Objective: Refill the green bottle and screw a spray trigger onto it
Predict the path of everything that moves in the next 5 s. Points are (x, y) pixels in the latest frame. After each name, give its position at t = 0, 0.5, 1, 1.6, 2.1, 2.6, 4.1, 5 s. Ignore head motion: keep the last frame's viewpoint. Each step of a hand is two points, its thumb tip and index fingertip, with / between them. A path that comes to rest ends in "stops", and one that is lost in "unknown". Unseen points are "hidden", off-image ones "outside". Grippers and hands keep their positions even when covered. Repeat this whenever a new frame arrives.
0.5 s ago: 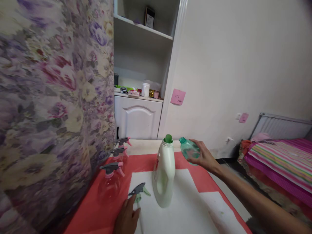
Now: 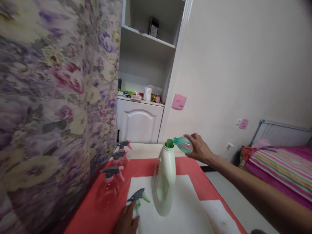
green translucent bottle: (185, 144) (184, 142) (184, 140) (184, 140) (184, 139) (184, 139) (182, 136) (177, 135)
right hand: (189, 153)/(184, 136) (190, 149)/(183, 134) (191, 146)/(183, 132) (191, 145)/(182, 132) (190, 144)/(182, 132) (190, 144)/(182, 131) (192, 138)/(179, 130) (184, 135)/(173, 130)

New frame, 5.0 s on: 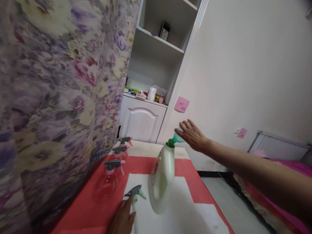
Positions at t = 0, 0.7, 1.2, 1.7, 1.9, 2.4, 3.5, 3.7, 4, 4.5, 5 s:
green translucent bottle: (179, 136) (177, 142) (184, 145) (190, 229) outside outside (189, 232) (188, 231) (190, 233) (193, 233) (194, 232)
grey and green spray trigger: (135, 192) (135, 192) (135, 192) (135, 192) (136, 192) (136, 190) (192, 187) (188, 193) (187, 201) (186, 203) (185, 203)
left hand: (131, 210)/(134, 199) (131, 211)/(133, 199) (133, 212)/(135, 198) (131, 204)/(133, 201) (135, 201)/(134, 204) (144, 190)/(141, 199) (217, 196)/(205, 188) (209, 204)/(198, 194) (205, 212)/(198, 203) (203, 216)/(195, 207) (200, 217)/(194, 206)
right hand: (186, 136)/(176, 131) (185, 143)/(176, 136) (191, 149)/(181, 136) outside/(192, 214) outside/(192, 218) outside/(191, 215) outside/(191, 212) outside/(190, 211) outside/(191, 212) outside/(193, 212) outside/(192, 210)

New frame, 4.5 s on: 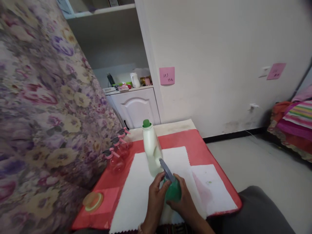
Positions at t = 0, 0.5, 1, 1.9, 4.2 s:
grey and green spray trigger: (167, 170) (168, 170) (170, 168) (172, 170) (167, 163)
left hand: (169, 180)/(168, 173) (170, 180)/(169, 173) (171, 181)/(171, 171) (169, 186)/(167, 171) (166, 176)/(168, 167)
right hand: (170, 201)/(174, 175) (169, 199)/(175, 174) (178, 186)/(175, 171) (173, 182)/(169, 179) (169, 179)/(171, 172)

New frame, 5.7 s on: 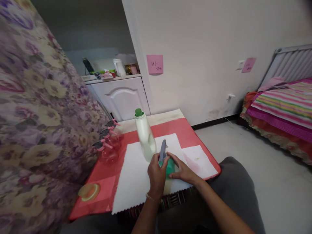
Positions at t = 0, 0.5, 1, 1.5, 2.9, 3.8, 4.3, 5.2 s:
left hand: (166, 157)/(163, 156) (166, 159)/(163, 155) (161, 163)/(161, 153) (164, 152)/(164, 154) stops
right hand: (168, 177)/(168, 153) (169, 161)/(167, 152) (165, 161)/(161, 156) (164, 160)/(161, 156) (165, 160)/(162, 156) (164, 160)/(163, 157) (164, 160)/(165, 156) (163, 161)/(163, 155)

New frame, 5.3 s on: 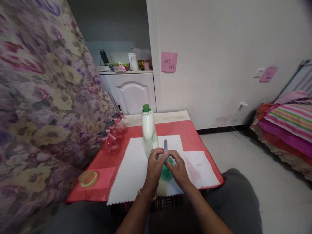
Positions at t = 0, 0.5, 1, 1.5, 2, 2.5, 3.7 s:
green translucent bottle: (167, 172) (167, 172) (167, 172) (167, 172) (167, 172) (165, 169) (153, 174)
grey and green spray trigger: (166, 148) (164, 148) (164, 147) (164, 147) (164, 148) (163, 151) (152, 158)
left hand: (167, 153)/(165, 153) (166, 153)/(164, 153) (166, 151)/(164, 151) (166, 153)/(164, 153) (165, 153)/(164, 153) (164, 169)/(158, 159) (157, 178)/(147, 164)
right hand: (166, 160)/(165, 156) (163, 161)/(166, 156) (162, 159)/(162, 153) (164, 160)/(164, 157) (165, 162)/(164, 157) (166, 178)/(169, 159) (165, 183)/(163, 172)

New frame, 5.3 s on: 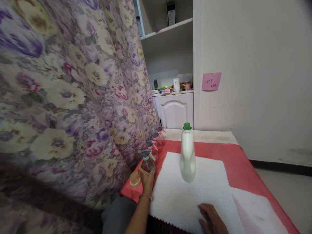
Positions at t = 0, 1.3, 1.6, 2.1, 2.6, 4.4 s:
left hand: (153, 167)/(143, 163) (149, 168)/(138, 164) (150, 170)/(139, 166) (173, 197)/(171, 184) (174, 200)/(170, 186) unknown
right hand: (203, 218)/(198, 209) (202, 220)/(198, 209) (201, 218)/(197, 209) (201, 216)/(197, 208) (204, 215)/(197, 206) (203, 217)/(195, 202)

